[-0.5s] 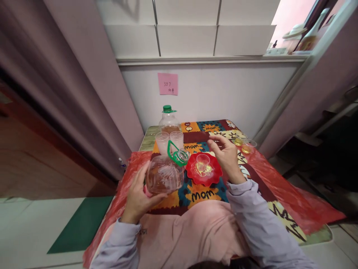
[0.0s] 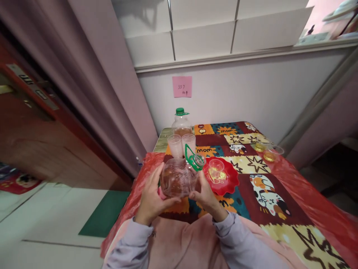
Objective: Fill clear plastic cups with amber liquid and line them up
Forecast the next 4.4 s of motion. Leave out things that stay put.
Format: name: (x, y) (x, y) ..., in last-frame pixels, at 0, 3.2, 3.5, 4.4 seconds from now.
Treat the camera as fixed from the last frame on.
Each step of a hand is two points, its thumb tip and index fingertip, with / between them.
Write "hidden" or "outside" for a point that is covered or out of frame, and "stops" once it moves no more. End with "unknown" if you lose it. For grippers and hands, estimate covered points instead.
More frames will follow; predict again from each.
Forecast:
left hand: (180, 199)/(164, 164) (155, 182)/(152, 175) (153, 181)/(153, 174) (156, 180)/(153, 173)
right hand: (190, 195)/(187, 164) (207, 168)/(193, 165) stops

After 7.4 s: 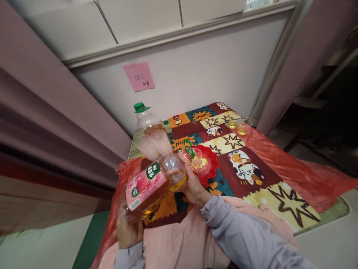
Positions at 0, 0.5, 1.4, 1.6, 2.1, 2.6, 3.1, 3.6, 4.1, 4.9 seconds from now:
left hand: (125, 196)/(127, 186) (125, 196)/(127, 187) (127, 197)/(127, 187) (126, 197)/(127, 187) (127, 198)/(126, 188) (127, 197)/(127, 188) (128, 198)/(127, 187) (126, 198)/(128, 187) (125, 198)/(127, 187) (112, 214)/(127, 187)
right hand: (185, 159)/(168, 170) (185, 159)/(168, 170) (186, 158)/(169, 168) (185, 158)/(169, 169) (185, 158)/(168, 168) (186, 158)/(169, 168) (185, 158)/(169, 167) (185, 157)/(169, 166) (186, 158)/(169, 167) (177, 168)/(177, 158)

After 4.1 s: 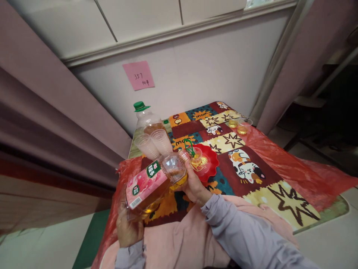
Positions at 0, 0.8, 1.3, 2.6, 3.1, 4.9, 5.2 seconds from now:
large plastic bottle with pink label: (154, 183) (154, 184) (156, 183) (159, 181) (159, 181) (149, 187) (149, 188)
clear plastic cup: (196, 158) (196, 158) (196, 158) (196, 158) (195, 158) (253, 133) (253, 134)
left hand: (125, 197)/(127, 186) (112, 213)/(127, 186) (123, 202)/(137, 189) (163, 201)/(145, 167) (161, 201)/(141, 170) (152, 200)/(127, 175) (154, 207)/(126, 178)
right hand: (186, 157)/(169, 166) (177, 167)/(177, 157) (175, 173)/(177, 155) (188, 160)/(176, 159) (191, 161)/(193, 145) (247, 132)/(263, 123) (224, 126)/(226, 124)

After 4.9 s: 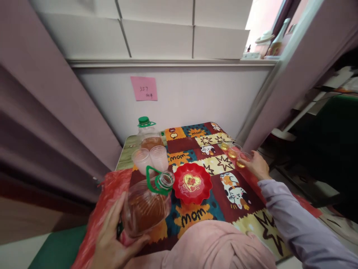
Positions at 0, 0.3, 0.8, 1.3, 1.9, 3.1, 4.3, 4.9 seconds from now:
large plastic bottle with pink label: (145, 210) (146, 211) (147, 211) (146, 213) (145, 210) (151, 205) (160, 204) (150, 207)
clear plastic cup: hidden hidden (158, 158) (158, 157) (190, 181) (193, 181) stops
left hand: (146, 226)/(122, 194) (148, 235)/(123, 199) (150, 238)/(122, 201) (151, 238)/(123, 201) (149, 234)/(124, 197) (152, 226)/(129, 191) (161, 232)/(140, 189) (112, 227)/(119, 209)
right hand: (239, 158)/(251, 151) (223, 152)/(224, 150) (162, 161)/(160, 160) (163, 159)/(163, 159) (195, 177)/(195, 179) (192, 183)/(196, 166) (165, 233)/(167, 182) (167, 224)/(171, 176)

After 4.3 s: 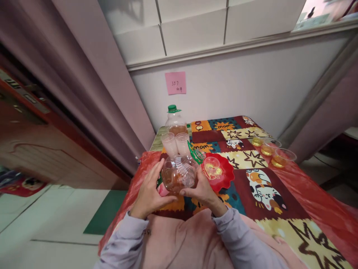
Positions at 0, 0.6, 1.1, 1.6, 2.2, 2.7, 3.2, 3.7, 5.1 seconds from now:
large plastic bottle with pink label: (178, 175) (171, 177) (172, 176) (169, 179) stops
left hand: (177, 197)/(164, 160) (144, 185)/(150, 176) unknown
right hand: (179, 194)/(186, 160) (181, 187)/(191, 155) (184, 186)/(191, 156) (185, 189)/(190, 157) (184, 188)/(190, 160) (186, 183)/(191, 160) (188, 182)/(194, 158) (187, 180)/(192, 160) (186, 179)/(191, 163)

